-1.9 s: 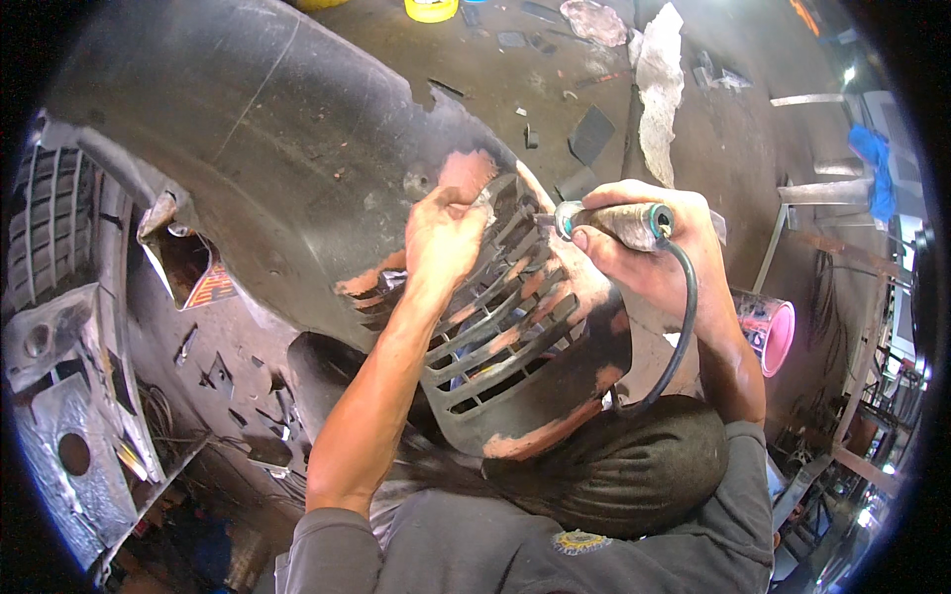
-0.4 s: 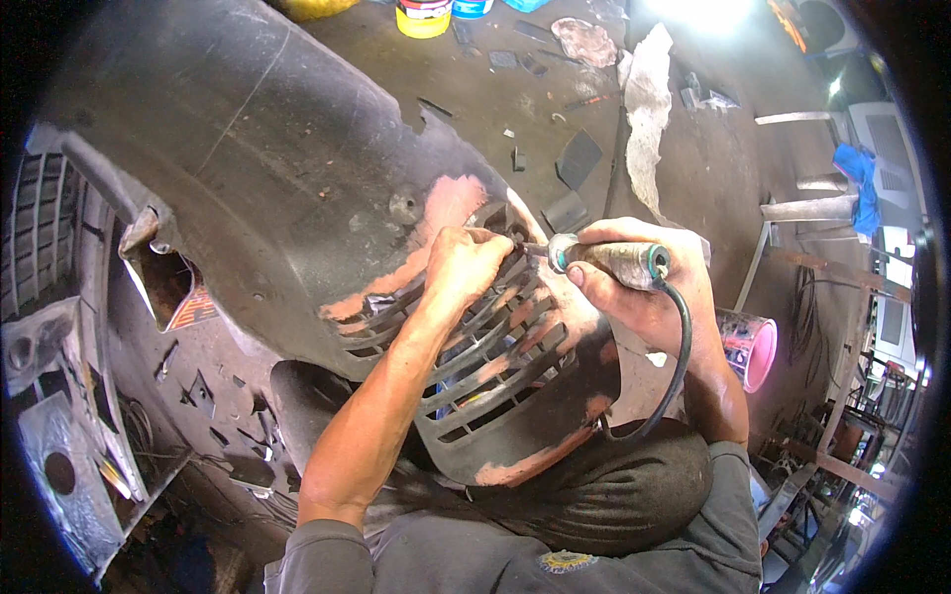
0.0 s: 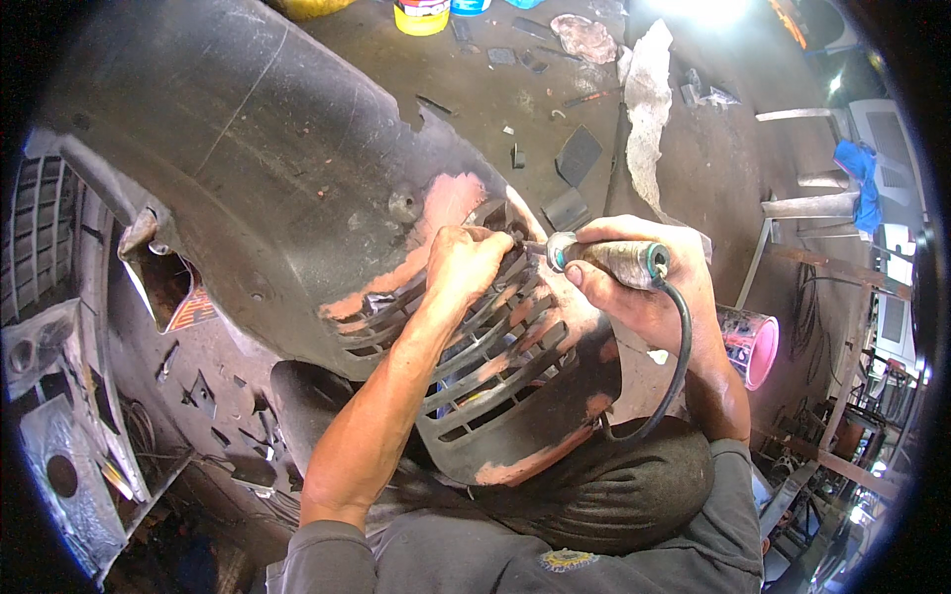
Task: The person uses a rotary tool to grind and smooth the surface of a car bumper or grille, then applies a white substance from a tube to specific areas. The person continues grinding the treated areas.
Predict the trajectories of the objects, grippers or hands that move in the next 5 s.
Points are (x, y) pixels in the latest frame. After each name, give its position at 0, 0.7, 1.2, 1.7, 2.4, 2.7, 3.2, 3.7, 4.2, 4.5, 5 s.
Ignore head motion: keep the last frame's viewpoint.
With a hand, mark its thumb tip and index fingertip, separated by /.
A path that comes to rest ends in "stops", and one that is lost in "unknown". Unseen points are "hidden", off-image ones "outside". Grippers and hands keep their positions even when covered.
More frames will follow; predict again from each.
corded soldering iron with teal-trimmed handle: (597, 258) (598, 259) (599, 257) (600, 256) (604, 259) (635, 267) (645, 262) (606, 257) stops
left hand: (505, 242)/(499, 249) (502, 239)/(496, 252) (505, 237)/(493, 252) (505, 240)/(497, 244) (505, 238)/(496, 249) (501, 239)/(495, 248) (501, 237)/(494, 251) (497, 238)/(492, 245) (493, 241)/(490, 250) (407, 239)/(403, 226) (388, 369)/(385, 350)
right hand: (572, 270)/(583, 246) (578, 278)/(581, 247) (578, 273)/(583, 245) (580, 273)/(584, 248) (578, 271)/(588, 249) (618, 292)/(626, 247) (628, 282)/(637, 242) (585, 269)/(594, 243) (585, 270)/(591, 246) (583, 271)/(590, 246) (593, 274)/(596, 250)

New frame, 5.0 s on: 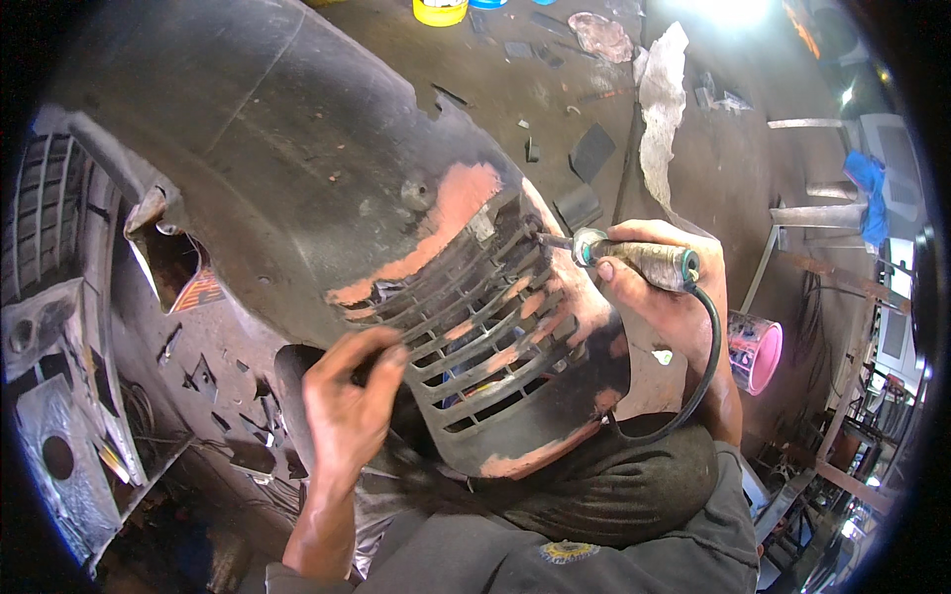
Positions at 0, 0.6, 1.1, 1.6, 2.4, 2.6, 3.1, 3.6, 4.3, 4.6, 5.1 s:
corded soldering iron with teal-trimmed handle: (623, 257) (622, 260) (617, 263) (620, 262) (617, 249) (617, 251) (618, 251) (650, 249) (760, 286) (747, 349) (756, 410)
left hand: (396, 357)/(393, 339) (520, 247)/(512, 237) (520, 246)/(513, 234) (520, 246)/(515, 236) (521, 249)/(516, 235) (521, 247)/(515, 234) (522, 247)/(515, 234) (520, 246)/(514, 232) (362, 225)/(358, 177) outside outside
right hand: (607, 269)/(610, 244) (602, 275)/(610, 247) (602, 282)/(607, 248) (601, 285)/(608, 246) (601, 267)/(606, 235) (601, 267)/(606, 235) (602, 267)/(609, 237) (634, 271)/(642, 226) (756, 297)/(765, 269) (733, 359)/(752, 335) (738, 409)/(768, 394)

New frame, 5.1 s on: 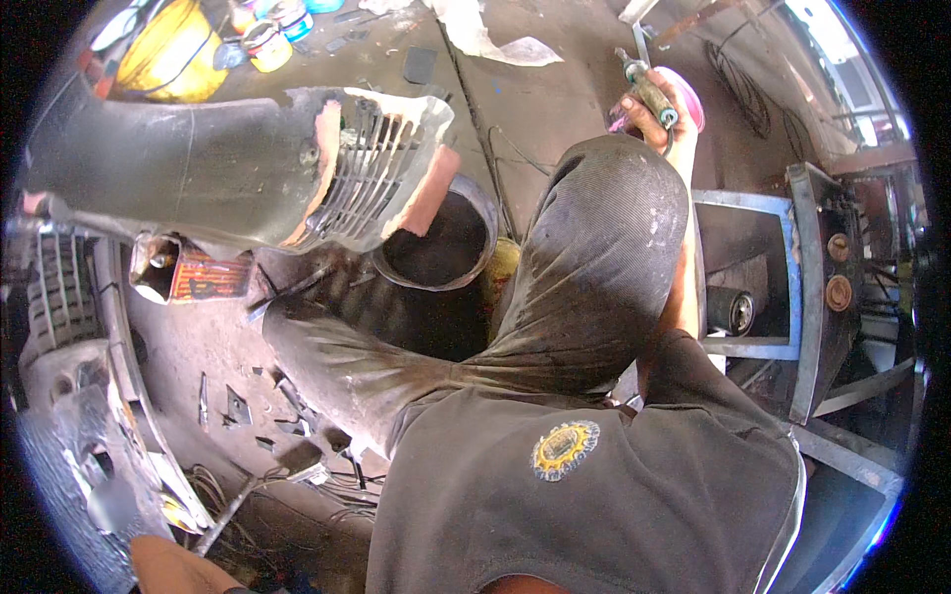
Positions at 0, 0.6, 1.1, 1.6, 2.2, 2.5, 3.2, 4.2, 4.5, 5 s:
corded soldering iron with teal-trimmed handle: (645, 88) (657, 88) (650, 77) (636, 62) (654, 99) (625, 24) (414, 57) (394, 73) (390, 71) (374, 68)
left hand: (473, 473)/(506, 455) (488, 548)/(518, 531) (519, 582)/(553, 563) outside (575, 563)/(634, 510) (427, 391)/(414, 367) (338, 169)/(340, 164) (391, 169)/(386, 145) (394, 167)/(389, 145) (394, 161)/(389, 144)
right hand: (623, 96)/(643, 71) (632, 99)/(654, 71) (633, 90)/(654, 66) (624, 75)/(627, 46) (608, 76)/(621, 51) (610, 33)/(632, 5) (420, 76)/(417, 41) (397, 88)/(392, 61) (391, 86)/(389, 61) (370, 85)/(378, 61)

